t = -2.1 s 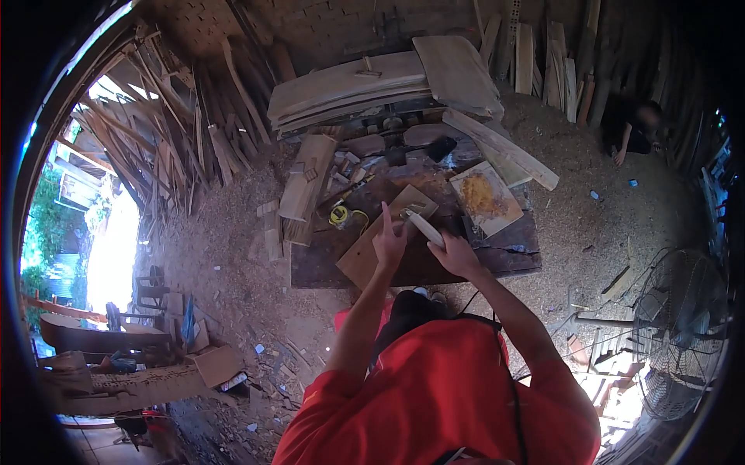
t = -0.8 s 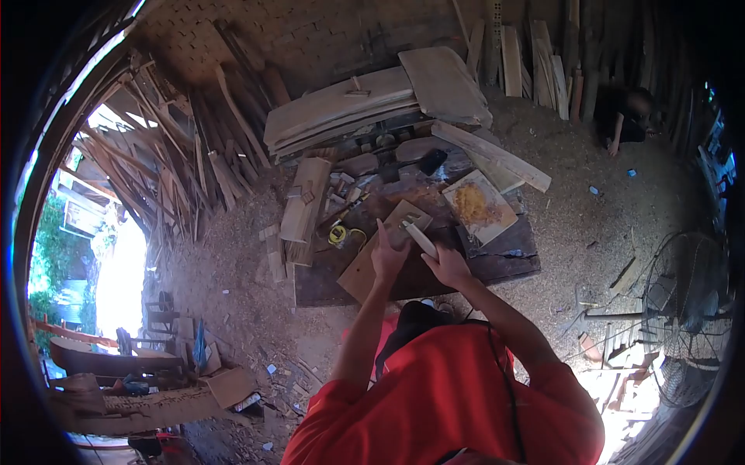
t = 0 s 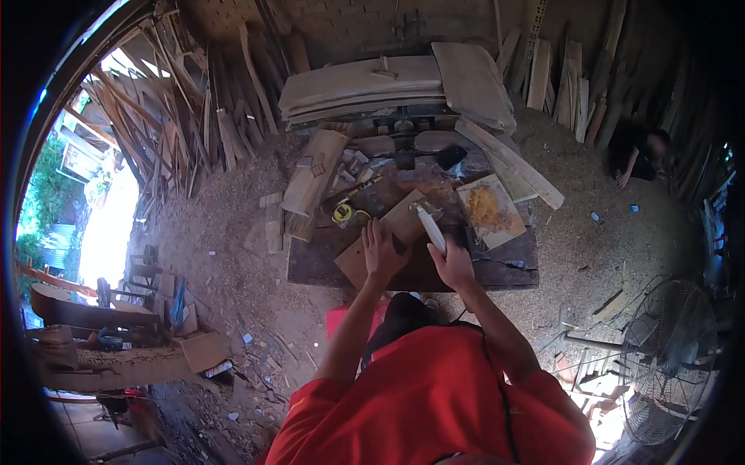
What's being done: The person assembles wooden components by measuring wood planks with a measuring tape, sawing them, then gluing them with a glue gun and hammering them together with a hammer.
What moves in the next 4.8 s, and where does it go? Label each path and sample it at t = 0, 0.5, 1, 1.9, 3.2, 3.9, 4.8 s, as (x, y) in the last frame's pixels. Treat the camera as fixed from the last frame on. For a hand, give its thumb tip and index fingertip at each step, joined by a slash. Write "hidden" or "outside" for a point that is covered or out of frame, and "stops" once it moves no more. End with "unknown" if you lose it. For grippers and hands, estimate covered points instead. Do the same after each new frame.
claw hammer with pale wooden handle: (434, 234) (436, 235) (425, 241) (432, 234) (448, 217) (421, 233) (482, 206)
left hand: (408, 245)/(386, 221) (408, 245)/(384, 220) (407, 247)/(384, 219) (407, 243)/(383, 216) (407, 244)/(384, 217) (407, 243)/(384, 217) (409, 243)/(406, 217)
right hand: (431, 245)/(441, 245) (428, 249)/(438, 247) (425, 251)/(436, 246) (431, 246)/(440, 241) (428, 228)/(436, 222) (421, 245)/(432, 239) (477, 215)/(482, 216)

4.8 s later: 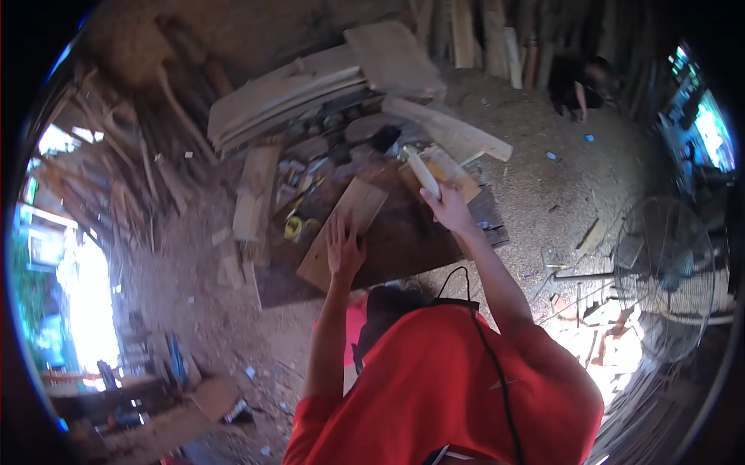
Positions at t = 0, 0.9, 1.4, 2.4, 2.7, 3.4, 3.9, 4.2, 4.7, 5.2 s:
claw hammer with pale wooden handle: (426, 180) (440, 201) stops
left hand: (364, 237)/(354, 213) (363, 238)/(358, 216) (368, 237)/(347, 212) (348, 230)/(336, 222) (353, 212)/(348, 204) (382, 188)/(378, 185) (362, 219)/(344, 202) (359, 221)/(347, 201) (411, 150)/(409, 148) (421, 142)/(420, 141)
right hand: (423, 191)/(429, 190) (438, 211)/(450, 193) (439, 212)/(452, 193) (438, 210)/(449, 193) (438, 210)/(449, 193) (438, 211)/(449, 192) (438, 210)/(449, 193) (438, 210)/(447, 194) (439, 210)/(450, 192) (440, 209)/(453, 190)

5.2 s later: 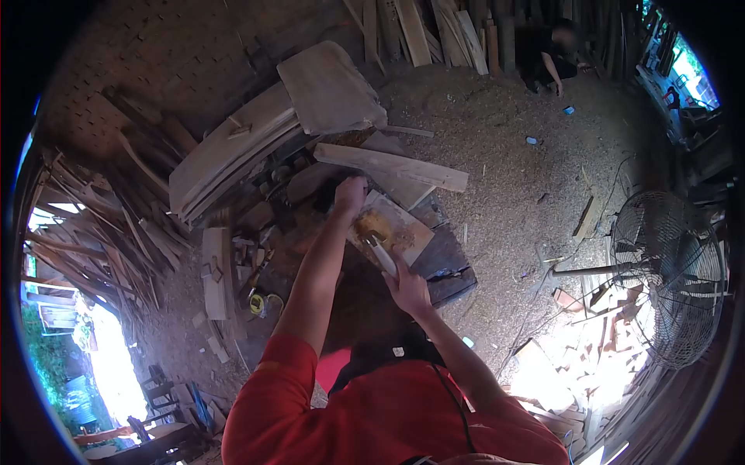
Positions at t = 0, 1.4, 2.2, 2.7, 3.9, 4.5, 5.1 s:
left hand: (365, 188)/(364, 187) (297, 290)/(294, 286) (312, 302)/(310, 297) (317, 300)/(312, 294) (318, 300)/(299, 288) stops

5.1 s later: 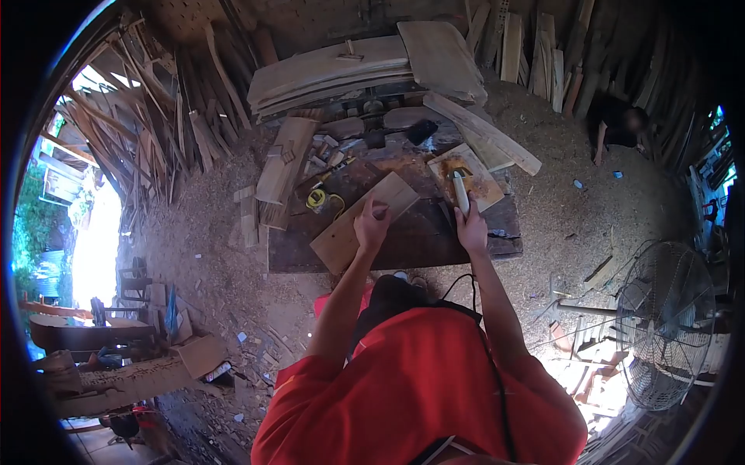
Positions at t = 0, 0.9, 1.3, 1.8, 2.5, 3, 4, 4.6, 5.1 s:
claw hammer with pale wooden handle: (462, 195) (428, 207) (412, 218) (412, 212) (416, 213) (427, 215) (412, 211) (411, 206) (414, 200)
left hand: (388, 211)/(373, 191) (388, 211)/(373, 192) (389, 212)/(373, 193) (394, 213)/(369, 186) (393, 234)/(363, 198) stops
right hand: (457, 208)/(472, 192) (423, 219)/(432, 214) (412, 228)/(423, 222) (413, 227)/(421, 216) (412, 225)/(421, 215) (420, 226)/(429, 222) (410, 224)/(422, 221) (410, 220)/(421, 215) (411, 214)/(422, 211)

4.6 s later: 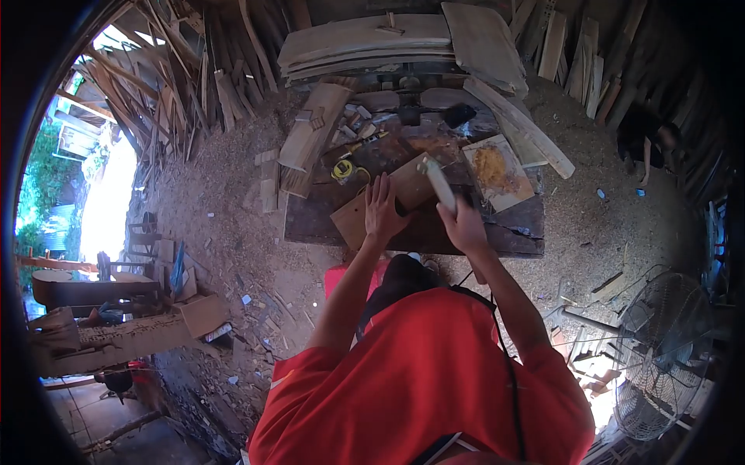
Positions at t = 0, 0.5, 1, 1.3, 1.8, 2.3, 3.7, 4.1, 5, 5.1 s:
claw hammer with pale wooden handle: (443, 191) (448, 186) (465, 175) (438, 195) (449, 202) (507, 205) (502, 214) stops
right hand: (441, 205)/(452, 202) (444, 200)/(455, 198) (453, 187)/(462, 188) (437, 207)/(448, 204) (443, 211)/(453, 212) (503, 201)/(499, 209) (496, 213)/(492, 221) stops

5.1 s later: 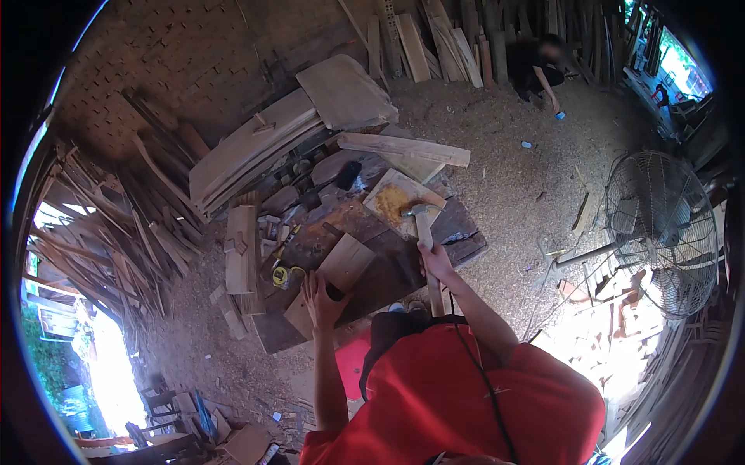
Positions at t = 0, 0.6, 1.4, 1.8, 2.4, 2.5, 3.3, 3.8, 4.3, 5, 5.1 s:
claw hammer with pale wooden handle: (426, 237) (425, 238) (426, 239) (426, 238) (426, 239) (426, 238) (406, 245) (388, 265) (377, 262) (376, 272) (380, 271)
short wooden board assembly with a notch: (331, 285) (332, 281) (352, 260) (353, 259) (352, 261) (352, 263) (338, 274) stops
left hand: (349, 296)/(318, 269) (335, 311)/(300, 280) (347, 290)/(325, 256) (345, 287)/(326, 254) (349, 288)/(317, 260) (348, 287)/(316, 259) (338, 298)/(304, 274) stops
right hand: (418, 242)/(420, 247) (418, 243)/(420, 248) (418, 242)/(420, 249) (418, 243)/(421, 249) (419, 242)/(422, 248) (418, 243)/(421, 249) (402, 258)/(411, 254) (393, 275)/(400, 263) (377, 275)/(382, 262) (388, 283)/(389, 271) (396, 280)/(395, 269)

